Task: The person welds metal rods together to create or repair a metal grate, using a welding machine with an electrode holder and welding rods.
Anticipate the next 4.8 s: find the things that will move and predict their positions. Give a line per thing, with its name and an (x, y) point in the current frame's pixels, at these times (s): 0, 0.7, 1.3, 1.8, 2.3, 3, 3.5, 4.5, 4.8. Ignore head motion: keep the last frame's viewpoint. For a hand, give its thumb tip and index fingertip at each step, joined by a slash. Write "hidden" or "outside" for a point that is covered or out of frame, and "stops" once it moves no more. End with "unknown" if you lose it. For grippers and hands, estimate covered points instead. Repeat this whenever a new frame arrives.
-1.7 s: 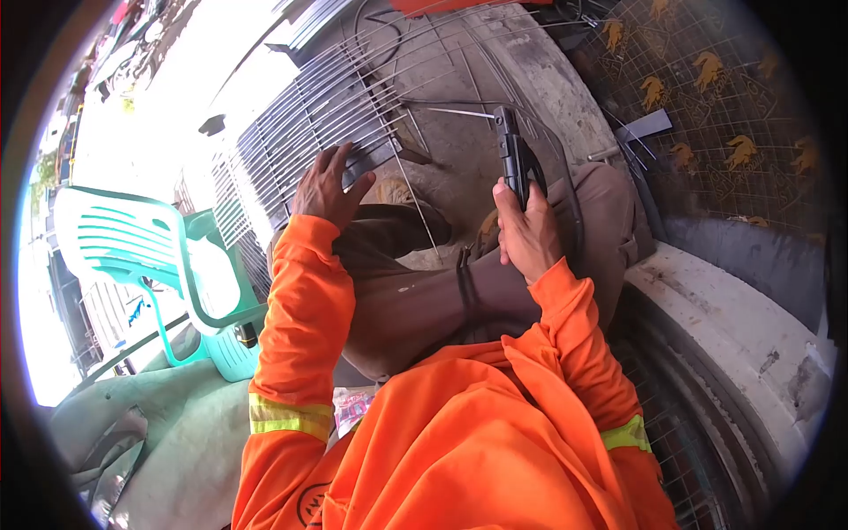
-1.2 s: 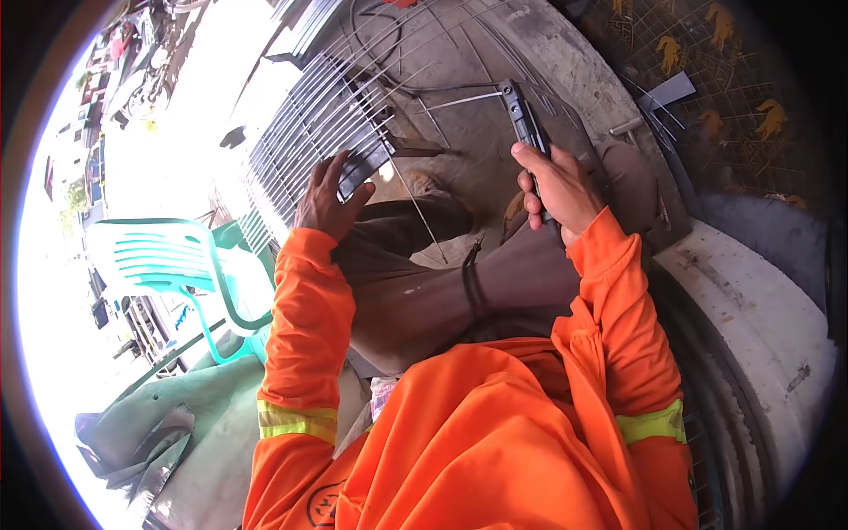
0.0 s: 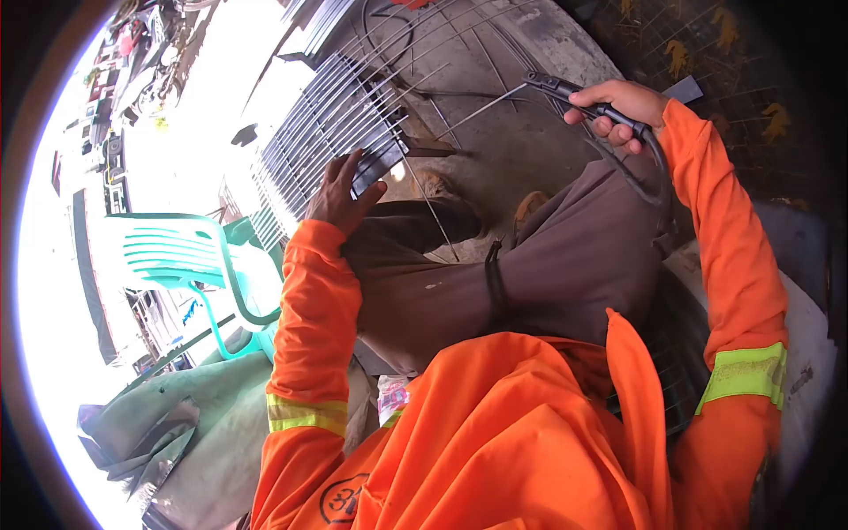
black electrode holder with welding rod: (578, 99) (562, 125) (568, 141) (568, 120) (563, 124) (553, 122) (578, 101) (606, 65) (670, 97)
right hand: (575, 96)/(578, 118) (547, 127)/(547, 147) (561, 157)/(562, 173) (563, 127)/(561, 145) (554, 124)/(553, 141) (546, 124)/(547, 143) (567, 111)/(565, 130) (620, 93)/(630, 95) (700, 140)/(705, 103)

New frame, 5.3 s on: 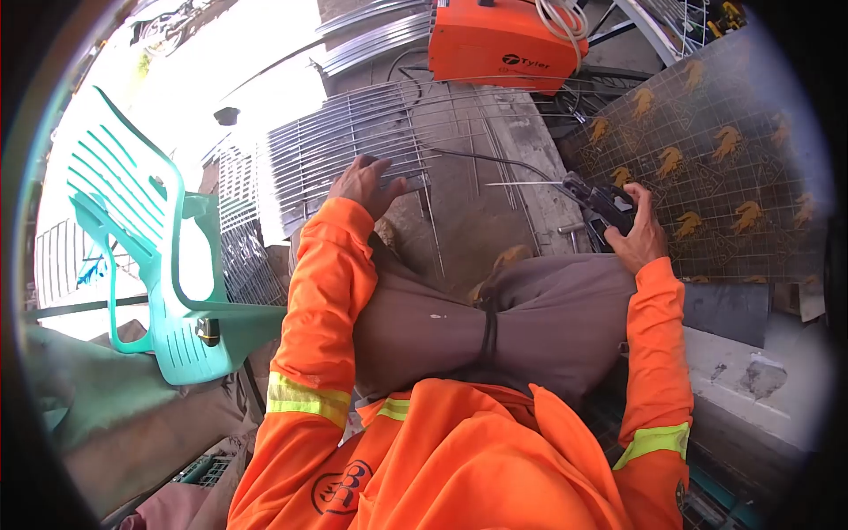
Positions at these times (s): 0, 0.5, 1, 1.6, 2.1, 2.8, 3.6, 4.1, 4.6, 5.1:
black electrode holder with welding rod: (603, 203) (552, 190) (551, 187) (538, 195) (540, 193) (541, 205) (535, 199) (537, 199) (592, 186) (628, 204)
left hand: (401, 182)/(385, 163) (389, 193)/(376, 170) (379, 192)/(367, 190) (375, 195)/(363, 192) (379, 194)/(367, 192) (379, 193)/(367, 193) (385, 192)/(369, 193) (383, 194)/(372, 193) (381, 186)/(369, 182) (390, 192)/(391, 161)
right hand: (612, 224)/(628, 186) (554, 210)/(564, 198) (556, 213)/(555, 216) (544, 218)/(547, 221) (548, 217)/(550, 221) (544, 228)/(549, 234) (546, 218)/(550, 203) (547, 219)/(551, 210) (594, 208)/(600, 184) (612, 226)/(632, 189)

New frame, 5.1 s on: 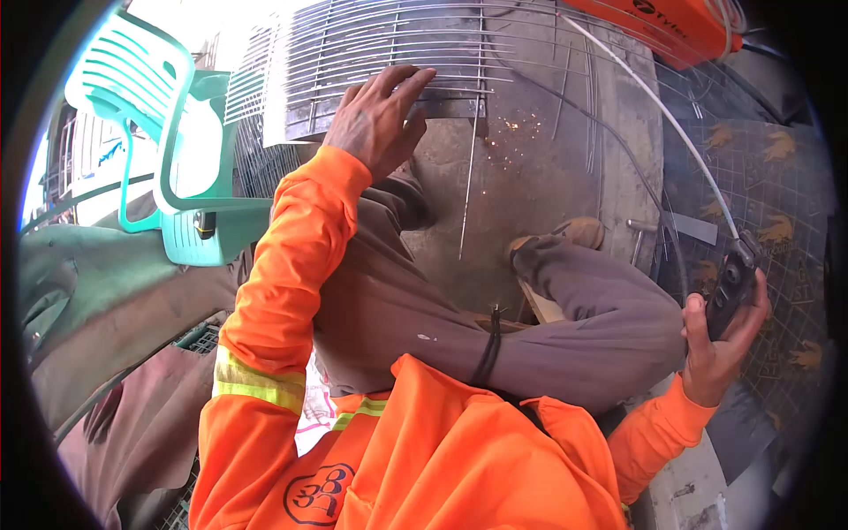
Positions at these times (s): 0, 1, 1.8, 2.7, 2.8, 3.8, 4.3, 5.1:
black electrode holder with welding rod: (730, 285) (641, 294) (631, 289) (627, 284) (626, 284) (625, 289) (630, 284) (659, 262)
left hand: (422, 113)/(435, 70) (443, 117)/(433, 74) stops
right hand: (698, 300)/(743, 266) (615, 285)/(682, 272) (618, 281)/(675, 262) (612, 279)/(669, 258) (613, 279)/(669, 257) (615, 279)/(673, 263) (618, 281)/(673, 256) (662, 268)/(712, 216)

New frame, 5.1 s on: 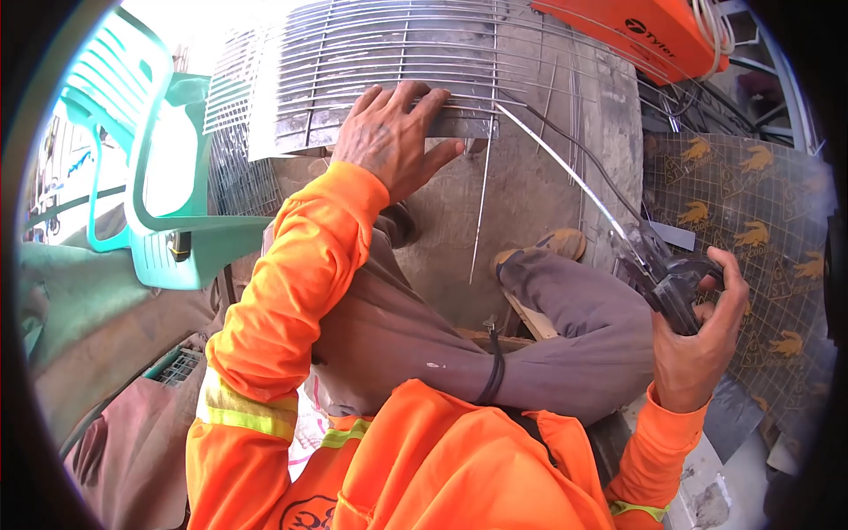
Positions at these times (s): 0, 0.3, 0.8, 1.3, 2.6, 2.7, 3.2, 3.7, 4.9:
black electrode holder with welding rod: (670, 285) (708, 209) (678, 160) (692, 119) (638, 299) (636, 297) stops
left hand: (460, 144)/(442, 91) (457, 139)/(442, 89) (456, 139)/(443, 88) (457, 140)/(442, 89) (457, 143)/(447, 91) (457, 143)/(447, 91) (456, 145)/(441, 87) (453, 137)/(433, 72) (453, 140)/(437, 78)
right hand: (671, 289)/(718, 247) (704, 249)/(747, 190) (692, 192)/(722, 132) (707, 169)/(732, 102) (624, 294)/(677, 276) (622, 293)/(674, 274) (624, 293)/(670, 269) stops

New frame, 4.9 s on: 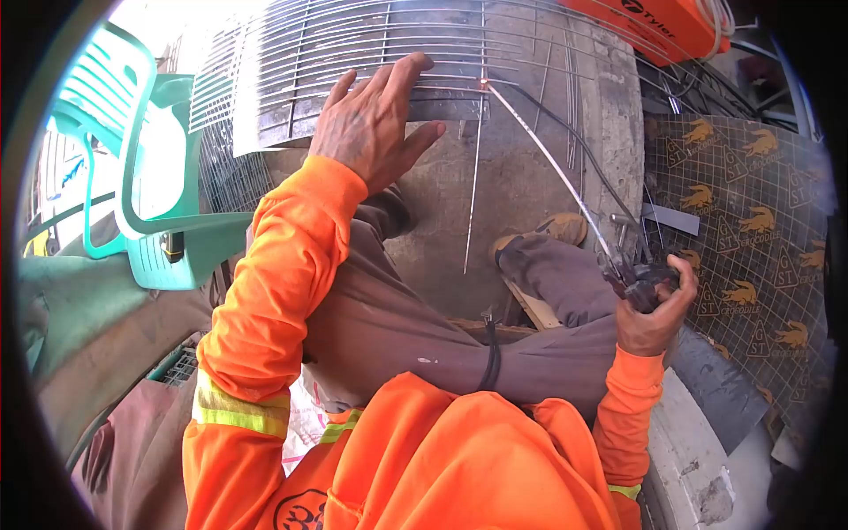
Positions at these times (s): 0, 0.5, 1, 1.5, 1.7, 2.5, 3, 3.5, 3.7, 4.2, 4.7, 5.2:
black electrode holder with welding rod: (637, 284) (644, 287) (652, 276) (647, 278) (645, 277) (639, 273) (637, 273) (630, 268) (628, 268) (631, 269) (647, 272) (647, 266)
left hand: (441, 124)/(420, 59) (440, 122)/(420, 65) (415, 80)/(394, 47) (444, 106)/(418, 55) (445, 110)/(419, 57) unknown
right hand: (625, 282)/(675, 256) (624, 277)/(678, 260) (632, 273)/(686, 257) (619, 265)/(685, 257) (621, 267)/(681, 256) (620, 266)/(676, 253) (624, 270)/(675, 252) (620, 270)/(670, 245) (619, 271)/(668, 244) (623, 269)/(669, 243) (633, 275)/(686, 249) (635, 270)/(684, 242)

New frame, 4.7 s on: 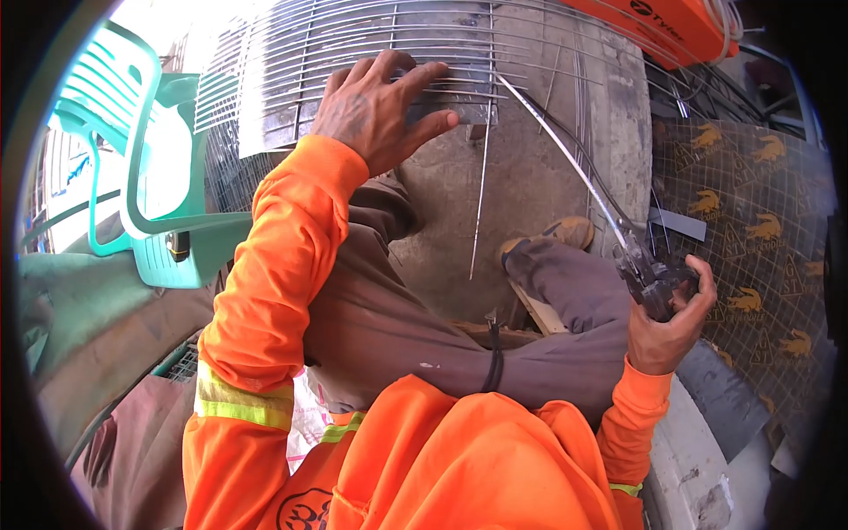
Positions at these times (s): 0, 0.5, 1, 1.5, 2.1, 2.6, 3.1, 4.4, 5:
black electrode holder with welding rod: (652, 280) (652, 274) (672, 235) (678, 141) (668, 278) (652, 272) (654, 277) (643, 271) (649, 276)
left hand: (453, 121)/(442, 65) (454, 120)/(442, 64) (452, 119)/(442, 65) (452, 123)/(442, 65) (451, 122)/(442, 64) (449, 120)/(438, 63) (453, 123)/(440, 66) (453, 123)/(435, 43) (451, 122)/(433, 38)
right hand: (638, 282)/(692, 258) (641, 278)/(690, 251) (662, 246)/(713, 216) (690, 177)/(725, 119) (655, 274)/(706, 252) (636, 273)/(685, 247) (635, 273)/(690, 255) (628, 272)/(677, 250) (631, 270)/(685, 251)

